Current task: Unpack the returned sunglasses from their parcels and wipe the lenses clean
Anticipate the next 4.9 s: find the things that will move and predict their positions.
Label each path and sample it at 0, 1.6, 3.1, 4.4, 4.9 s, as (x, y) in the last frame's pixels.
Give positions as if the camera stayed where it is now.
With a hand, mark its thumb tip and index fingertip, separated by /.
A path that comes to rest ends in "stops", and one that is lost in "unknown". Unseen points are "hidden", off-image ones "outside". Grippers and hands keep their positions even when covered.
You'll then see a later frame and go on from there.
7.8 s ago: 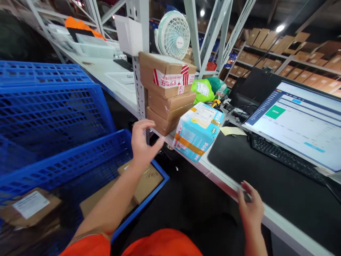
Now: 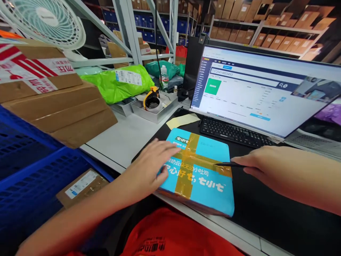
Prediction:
blue taped cardboard box: (196, 171) (189, 185) (184, 175) (184, 173) (196, 178)
slim utility knife: (230, 164) (227, 138) (238, 172) (245, 155) (271, 167)
left hand: (168, 166)/(183, 152) (161, 230)/(169, 217) (190, 153)/(206, 136) (195, 148)/(208, 136) (192, 149)/(197, 125)
right hand: (244, 168)/(238, 167) (216, 146)/(218, 141) (245, 178)/(239, 168) (250, 160)/(246, 153) (281, 175)/(274, 162)

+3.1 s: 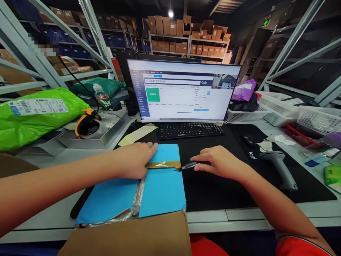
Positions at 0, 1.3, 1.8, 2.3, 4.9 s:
blue taped cardboard box: (140, 196) (137, 194) (153, 193) (135, 178) (120, 177)
slim utility knife: (190, 166) (194, 147) (213, 149) (169, 179) hidden
left hand: (140, 169)/(157, 144) (143, 162)/(158, 144) (137, 165)/(143, 137) (130, 160)/(112, 154) (113, 192)/(111, 164)
right hand: (194, 169)/(191, 162) (197, 151)/(194, 145) (220, 153)/(214, 144) (181, 182)/(174, 162) (172, 166)/(160, 157)

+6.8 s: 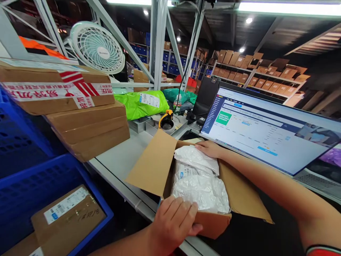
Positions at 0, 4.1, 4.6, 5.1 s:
blue taped cardboard box: (197, 188) (173, 176) (130, 146) (139, 147)
white plastic mailer bag: (198, 181) hidden (265, 182) (247, 209)
left hand: (205, 226)/(196, 206) (169, 220)/(150, 199) (116, 173)/(103, 161) unknown

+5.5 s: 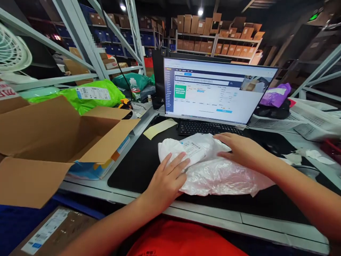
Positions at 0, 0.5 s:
white plastic mailer bag: (213, 167) (203, 192)
left hand: (186, 184)/(185, 178) (172, 172)/(155, 173)
right hand: (220, 152)/(213, 138) (236, 231)/(224, 221)

